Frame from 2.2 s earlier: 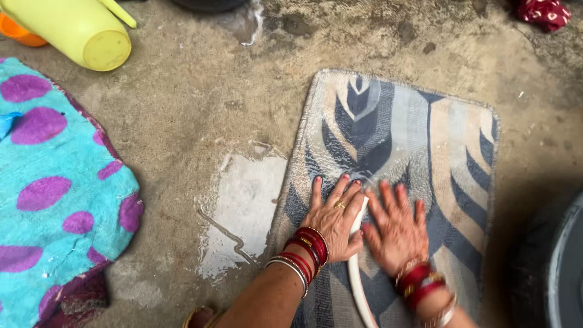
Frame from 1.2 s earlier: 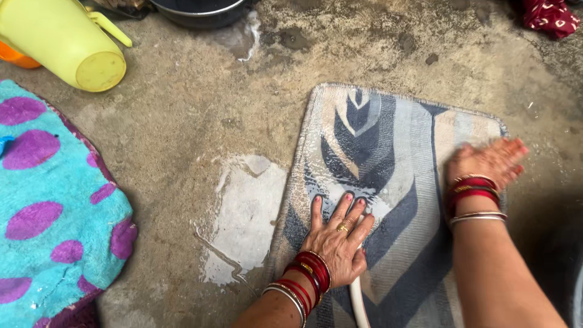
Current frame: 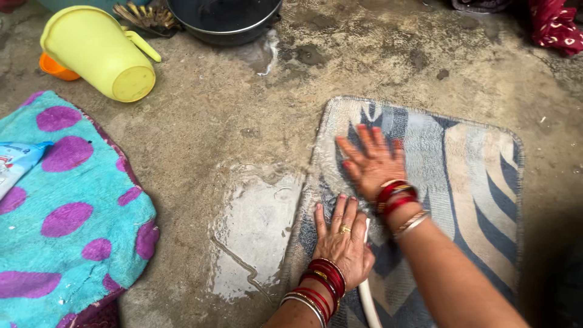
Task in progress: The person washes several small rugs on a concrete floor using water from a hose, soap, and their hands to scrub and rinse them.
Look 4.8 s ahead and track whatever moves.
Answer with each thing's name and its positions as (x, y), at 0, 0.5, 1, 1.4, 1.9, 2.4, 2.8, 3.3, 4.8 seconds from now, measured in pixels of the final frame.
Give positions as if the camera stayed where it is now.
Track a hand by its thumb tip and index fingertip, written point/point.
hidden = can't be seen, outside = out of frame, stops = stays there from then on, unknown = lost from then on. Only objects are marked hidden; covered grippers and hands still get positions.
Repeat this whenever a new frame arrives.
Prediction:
white water hose: (367, 299) (357, 310) outside (391, 327) (387, 315) (393, 320) (394, 318) hidden outside
left hand: (365, 250)/(359, 212) (350, 230)/(348, 198) (382, 282)/(413, 258) (367, 243)/(360, 199) (373, 227)/(354, 178) (451, 217)/(451, 170) (368, 109)/(336, 80) (529, 207)/(542, 172) (382, 287)/(390, 251)
right hand: (349, 165)/(343, 141) (376, 234)/(392, 198) (408, 293)/(443, 271) (404, 295)/(441, 276) (397, 291)/(439, 271) (400, 293)/(446, 273) (403, 295)/(452, 277) (406, 295)/(456, 276) (402, 292)/(445, 272)

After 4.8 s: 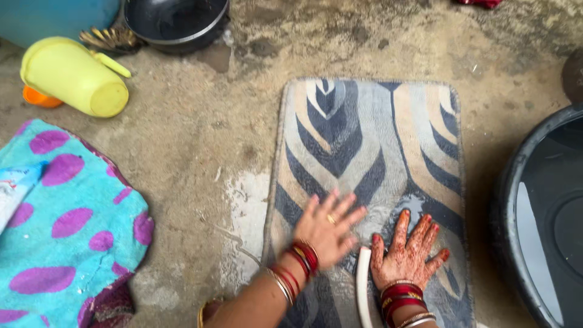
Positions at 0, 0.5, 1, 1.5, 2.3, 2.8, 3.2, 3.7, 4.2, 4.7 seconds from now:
white water hose: (363, 288) (365, 292) (365, 238) (362, 268) (330, 294) (321, 290) (316, 282) (311, 271) (310, 297) (373, 323)
grey, navy and beige patterned rug: (369, 205) (372, 208) (384, 142) stops
left hand: (353, 233)/(358, 202) (329, 239)/(318, 204) (340, 147)/(336, 119) (349, 249)/(357, 215) (313, 205)/(306, 177) (312, 206)/(306, 179) (308, 211)/(305, 179) (320, 207)/(304, 172) (316, 202)/(299, 172) (395, 256)/(394, 219)
right hand: (375, 236)/(408, 211) (373, 246)/(404, 217) (376, 160)/(402, 137) (385, 229)/(391, 193) (407, 236)/(432, 206) (377, 179)/(389, 148) (334, 174)/(337, 147) (338, 132)/(338, 109) (394, 240)/(413, 209) (395, 236)/(437, 221)

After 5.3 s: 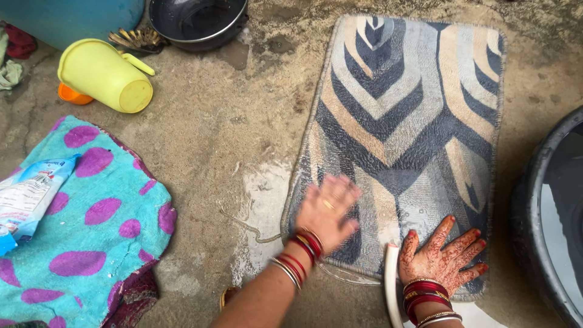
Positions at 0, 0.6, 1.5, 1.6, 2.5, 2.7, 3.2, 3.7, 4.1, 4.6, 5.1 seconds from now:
white water hose: (391, 287) (394, 292) (338, 286) stops
left hand: (354, 223)/(353, 188) (360, 199)/(344, 162) (329, 194)/(325, 163) (327, 196)/(325, 165) (333, 205)/(330, 170) (340, 191)/(334, 157) (374, 155)/(375, 124) (370, 128)/(360, 96) (342, 179)/(331, 142) (348, 218)/(335, 183) (339, 204)/(326, 180)
right hand: (410, 234)/(455, 219) (406, 236)/(457, 222) (334, 223)/(352, 184) (331, 221)/(338, 183) (385, 183)/(392, 154) (408, 199)/(436, 171) (406, 203)/(435, 175) (405, 204)/(432, 177) (405, 204)/(431, 176) (408, 202)/(432, 175) (418, 225)/(429, 194)

